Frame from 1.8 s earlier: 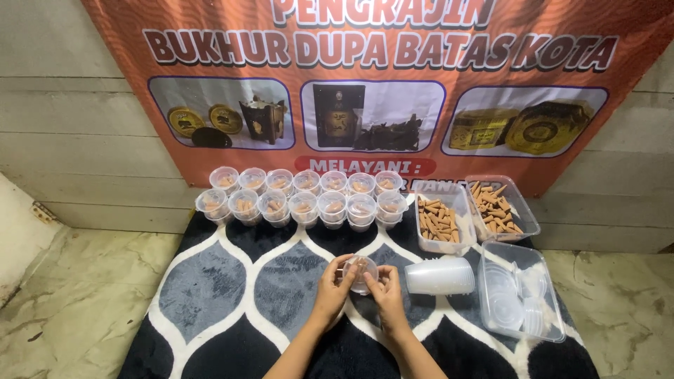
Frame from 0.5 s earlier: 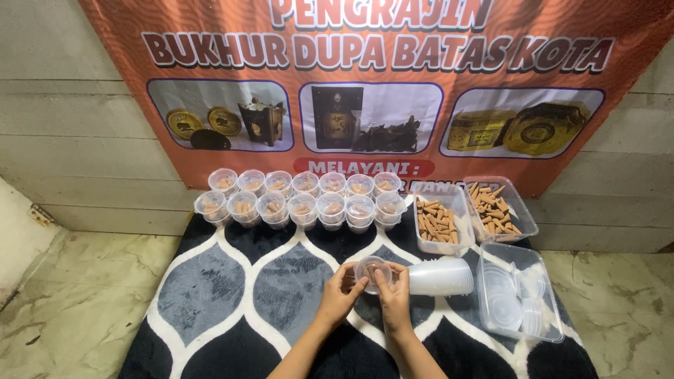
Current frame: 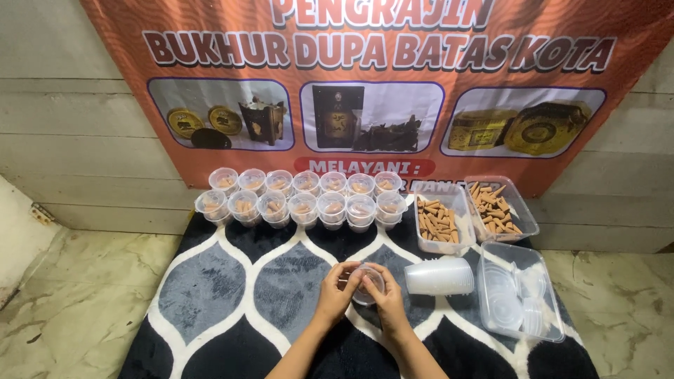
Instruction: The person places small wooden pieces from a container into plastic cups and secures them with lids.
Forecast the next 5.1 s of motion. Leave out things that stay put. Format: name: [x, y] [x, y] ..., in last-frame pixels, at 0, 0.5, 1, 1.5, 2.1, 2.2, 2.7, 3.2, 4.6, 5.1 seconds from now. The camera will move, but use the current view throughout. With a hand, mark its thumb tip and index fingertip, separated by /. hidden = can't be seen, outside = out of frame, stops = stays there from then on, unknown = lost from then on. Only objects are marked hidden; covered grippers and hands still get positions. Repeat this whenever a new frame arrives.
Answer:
lidded clear plastic cup of cones: [365, 284] [365, 280] [336, 268] [249, 253] [206, 240] [205, 237] stops
left hand: [360, 272]/[361, 266] [360, 273]/[363, 266] [329, 259]/[329, 255] [241, 250]/[227, 253] [203, 242]/[184, 244] [203, 242]/[185, 242] [217, 252]/[187, 255] [387, 303]/[363, 263] [381, 300]/[373, 263] [381, 302]/[377, 268]
right hand: [363, 279]/[364, 266] [374, 275]/[385, 272] [338, 287]/[350, 271] [262, 260]/[261, 250] [225, 258]/[223, 244] [225, 257]/[223, 245] [249, 285]/[240, 268] [409, 300]/[392, 276] [428, 294]/[420, 262] [422, 226]/[424, 238]

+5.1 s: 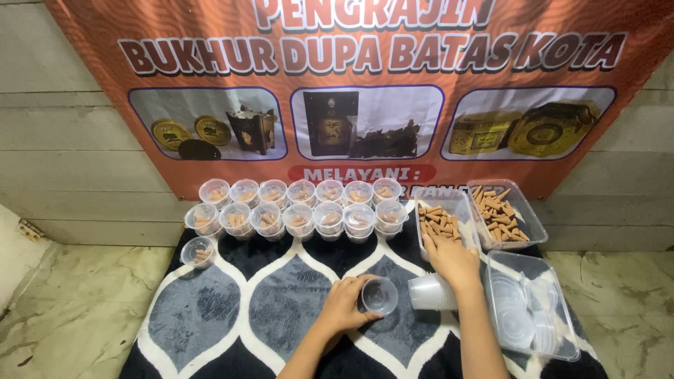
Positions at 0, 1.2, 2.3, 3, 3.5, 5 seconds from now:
right hand: [426, 237]/[428, 249] [425, 238]/[427, 259] [420, 235]/[429, 254] [365, 285]/[376, 294] [432, 236]/[428, 244] [434, 244]/[440, 259]

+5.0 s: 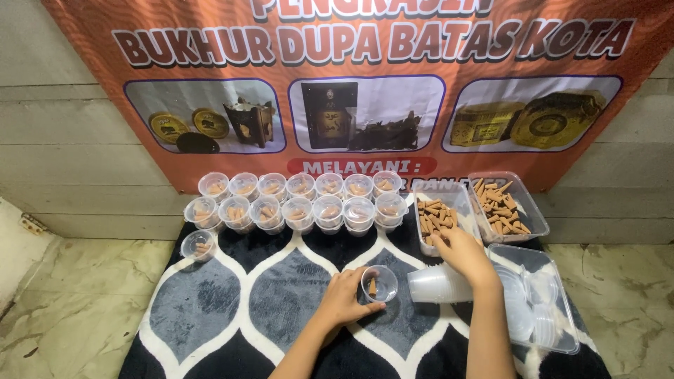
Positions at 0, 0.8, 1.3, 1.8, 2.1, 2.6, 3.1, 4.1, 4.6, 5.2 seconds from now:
small brown cone: [443, 239] [380, 280] [384, 287] stops
small brown cone: hidden hidden hidden hidden hidden hidden [446, 242] [378, 291] stops
right hand: [434, 236]/[441, 251] [381, 292]/[381, 286] [420, 230]/[421, 244] [426, 230]/[424, 249] [424, 229]/[429, 249] [425, 230]/[432, 258] [456, 253]/[441, 244] [382, 264]/[392, 266] [431, 226]/[436, 248] [432, 229]/[439, 254]

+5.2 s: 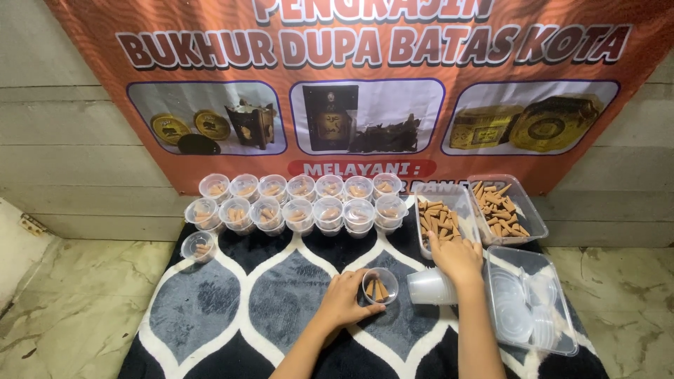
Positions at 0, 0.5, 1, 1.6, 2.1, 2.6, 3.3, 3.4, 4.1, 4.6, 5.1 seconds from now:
small brown cone: hidden hidden hidden hidden hidden hidden hidden hidden hidden [439, 215] [412, 245]
right hand: [431, 232]/[438, 257] [432, 231]/[432, 249] [420, 222]/[424, 231] [362, 265]/[375, 272] [422, 229]/[427, 253] [425, 232]/[429, 253] [428, 233]/[433, 264] [429, 235]/[432, 266] [430, 235]/[436, 262] [431, 244]/[432, 242] [388, 293]/[382, 293]

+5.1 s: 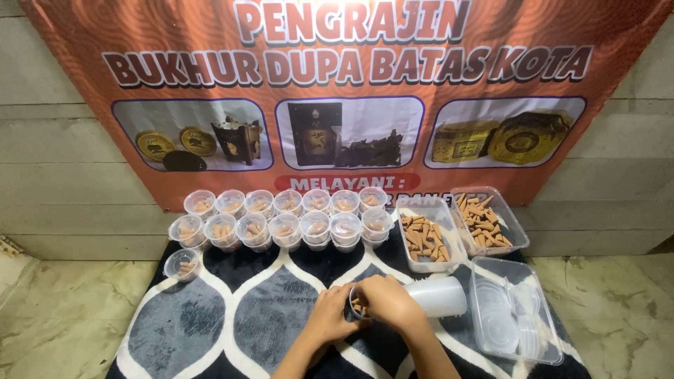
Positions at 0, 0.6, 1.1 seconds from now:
small brown cone: [399, 258] [367, 295] [367, 295]
right hand: [376, 308]/[371, 307] [495, 277]/[505, 282] [499, 279]/[500, 284]

